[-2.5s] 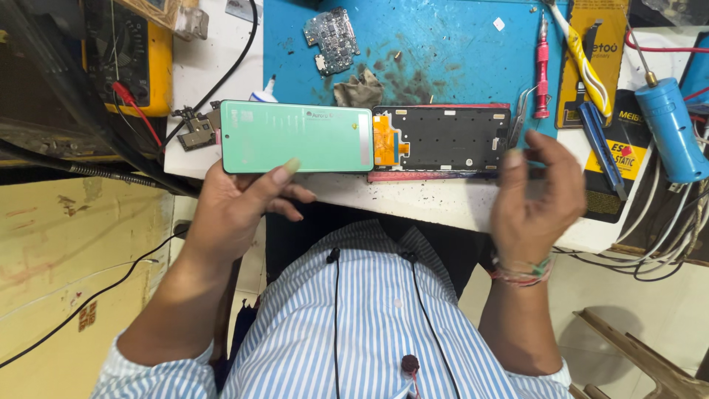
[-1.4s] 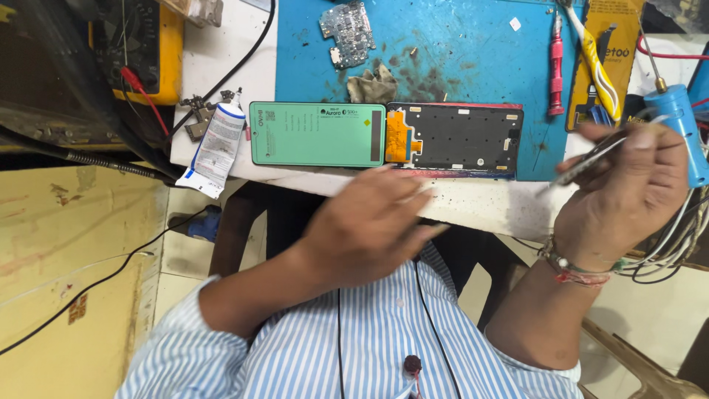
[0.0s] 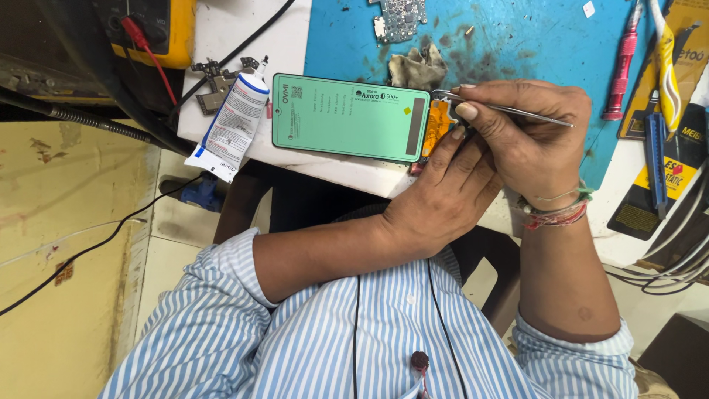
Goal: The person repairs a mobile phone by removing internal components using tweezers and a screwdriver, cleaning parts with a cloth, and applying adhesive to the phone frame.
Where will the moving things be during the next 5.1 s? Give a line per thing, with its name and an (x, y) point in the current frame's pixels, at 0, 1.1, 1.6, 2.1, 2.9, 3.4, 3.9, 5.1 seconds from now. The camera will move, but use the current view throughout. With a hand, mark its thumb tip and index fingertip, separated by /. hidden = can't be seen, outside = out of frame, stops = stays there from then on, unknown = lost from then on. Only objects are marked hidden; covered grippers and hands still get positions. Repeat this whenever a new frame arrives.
metal tweezers: (507, 110) (582, 129) (615, 129) (637, 144) (614, 176) (611, 185) (603, 207) (583, 233)
black phone frame: (456, 124) (490, 138) (493, 137) (497, 140) stops
right hand: (463, 106)/(470, 93) (535, 122)/(540, 111) (562, 117)/(569, 111) (594, 133)/(600, 127) (584, 137)/(591, 133) (582, 155)/(586, 148) (578, 168)/(581, 167) (564, 190)/(573, 186)

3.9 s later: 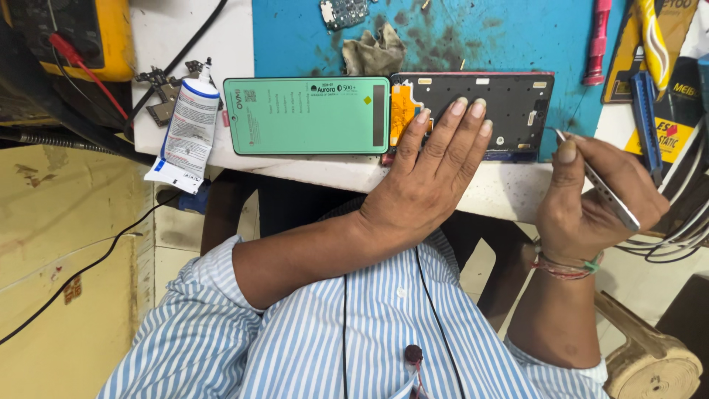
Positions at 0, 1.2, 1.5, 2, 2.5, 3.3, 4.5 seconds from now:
metal tweezers: (598, 182) (578, 213) (575, 210) (597, 209) (609, 189) (620, 197) (567, 212)
left hand: (464, 173)/(484, 121) (467, 178)/(487, 123) (466, 177)/(486, 123) (465, 177)/(486, 124) (465, 176)/(487, 124) (463, 179)/(486, 129) (484, 193)/(488, 122)
right hand: (570, 139)/(574, 138) (556, 166)/(566, 160) (555, 166)/(564, 162) (566, 167)/(570, 170) (580, 165)/(575, 160) (588, 172)/(589, 168) (549, 181)/(557, 171)

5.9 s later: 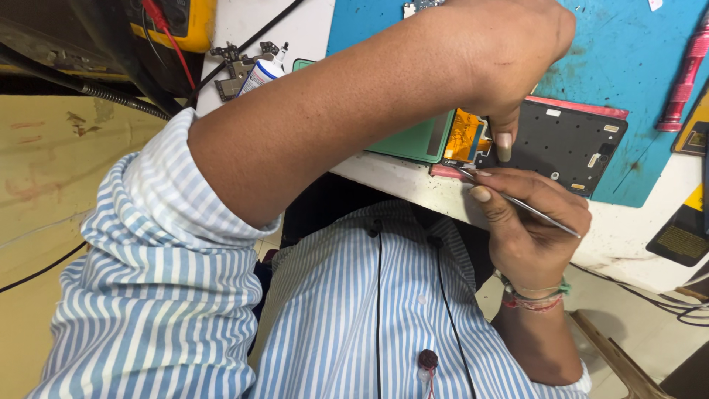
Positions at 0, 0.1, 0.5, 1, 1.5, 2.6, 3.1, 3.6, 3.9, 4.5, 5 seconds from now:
metal tweezers: (521, 204) (536, 207) (633, 235) (679, 241) (661, 227) (597, 216) (599, 214) (556, 207) (627, 246) (687, 228) outside
left hand: (496, 147)/(516, 72) (495, 148)/(513, 75) (497, 153)/(499, 85) (498, 151)/(486, 90) (497, 150)/(489, 80) (498, 146)/(501, 69) (500, 147)/(492, 83) (498, 147)/(495, 74) (498, 154)/(492, 78) (504, 136)/(485, 84) (531, 277)/(500, 249)
right hand: (476, 185)/(485, 179) (487, 187)/(496, 182) (570, 205)/(584, 204) (631, 207)/(628, 208) (612, 199)/(606, 200) (563, 192)/(561, 189) (549, 185)/(544, 180) (514, 181)/(508, 174) (575, 208)/(565, 204) (642, 205)/(661, 179) (560, 200)/(587, 210)

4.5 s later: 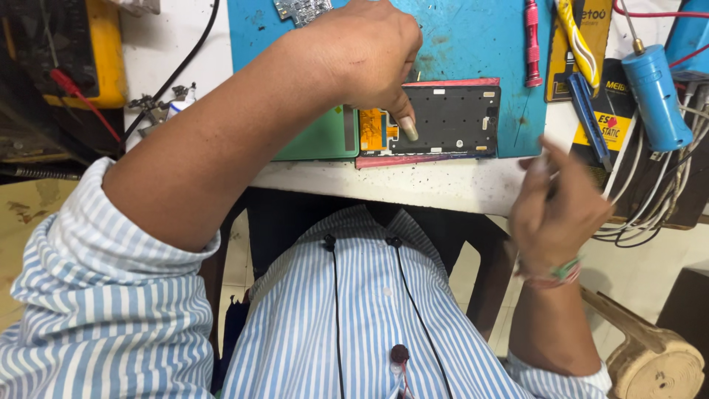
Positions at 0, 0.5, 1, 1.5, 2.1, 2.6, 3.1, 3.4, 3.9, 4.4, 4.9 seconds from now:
metal tweezers: (545, 164) (625, 91) stops
dirty grey cloth: hidden (336, 70) (336, 70) (356, 14) (365, 95) (473, 66) (446, 92) (529, 88) (515, 102) (511, 89) (459, 214)
black phone frame: (430, 121) (428, 123) (428, 123) (428, 123) (432, 122) (435, 122) (412, 121) (429, 122) (427, 130) (431, 124) (433, 124)
left hand: (406, 127)/(379, 87) (453, 241)/(422, 224) (384, 173)/(391, 156) (355, 21)/(347, 21) (457, 220)/(435, 146) (452, 220)/(439, 142) (451, 221)/(440, 146) (451, 219)/(444, 143) (447, 222)/(441, 148) stops
right hand: (535, 158)/(539, 131) (466, 169)/(489, 172) (484, 146)/(527, 130) (478, 156)/(512, 136) (374, 101)/(361, 85) (462, 79)/(464, 71) (447, 76)/(454, 75) (513, 87)/(523, 80) (518, 99)/(521, 92) (510, 131)/(504, 115) (472, 212)/(477, 210)

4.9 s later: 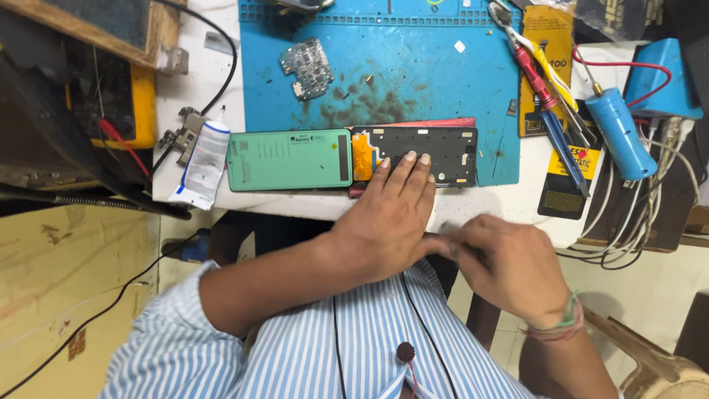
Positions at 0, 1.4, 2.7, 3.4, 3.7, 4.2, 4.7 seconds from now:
dirty grey cloth: (448, 235) (325, 246) (393, 160) (417, 164) (394, 208) hidden hidden
left hand: (437, 239)/(426, 176) (415, 163)/(408, 95) (264, 206)/(249, 118) (252, 203)/(247, 125) (248, 202)/(249, 120) (251, 206)/(242, 113) (225, 205)/(233, 126)
right hand: (460, 234)/(464, 232) (369, 252)/(355, 246) (408, 171)/(399, 160) (419, 165)/(418, 159) (393, 216)/(394, 205) (382, 215)/(372, 192) (310, 263)/(288, 243)

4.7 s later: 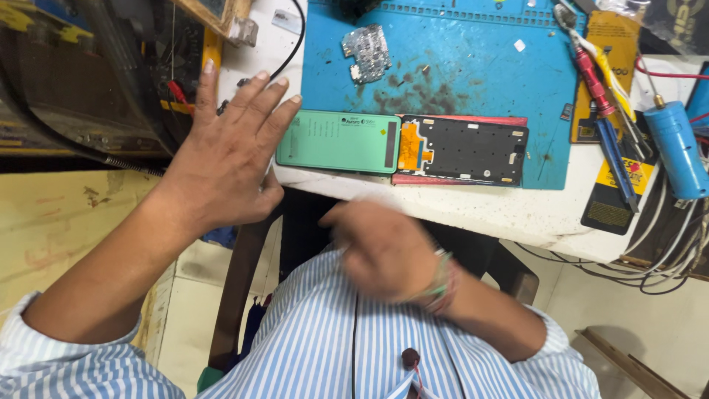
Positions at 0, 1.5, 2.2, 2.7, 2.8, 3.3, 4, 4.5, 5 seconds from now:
phone display with green film: (338, 142) (338, 142) (345, 139) (363, 145) (374, 136) (341, 143) (540, 141) (514, 137) (514, 137)
dirty grey cloth: hidden hidden (393, 220) (376, 199) (372, 195) (381, 183) hidden hidden (419, 125)
blue and white glue tube: hidden (222, 81) (216, 102) stops
black phone frame: (463, 150) (463, 150) (463, 150) (463, 150) (463, 150) (463, 150) (446, 149) (409, 147) (409, 149)
left hand: (268, 176)/(290, 98) (262, 127)/(266, 99) (320, 180)/(319, 103) (347, 173)/(363, 97) (348, 157)/(373, 86) (384, 118)/(392, 50) (416, 181)/(412, 93) (404, 186)/(389, 120) (400, 186)/(388, 123)
right hand: (347, 239)/(329, 216) (276, 245)/(266, 240) (368, 215)/(381, 196) (366, 184)/(373, 143) (367, 180)/(371, 134) (370, 168)/(386, 126) (509, 166)/(505, 180) (424, 134)/(428, 116) (417, 139)/(413, 131)

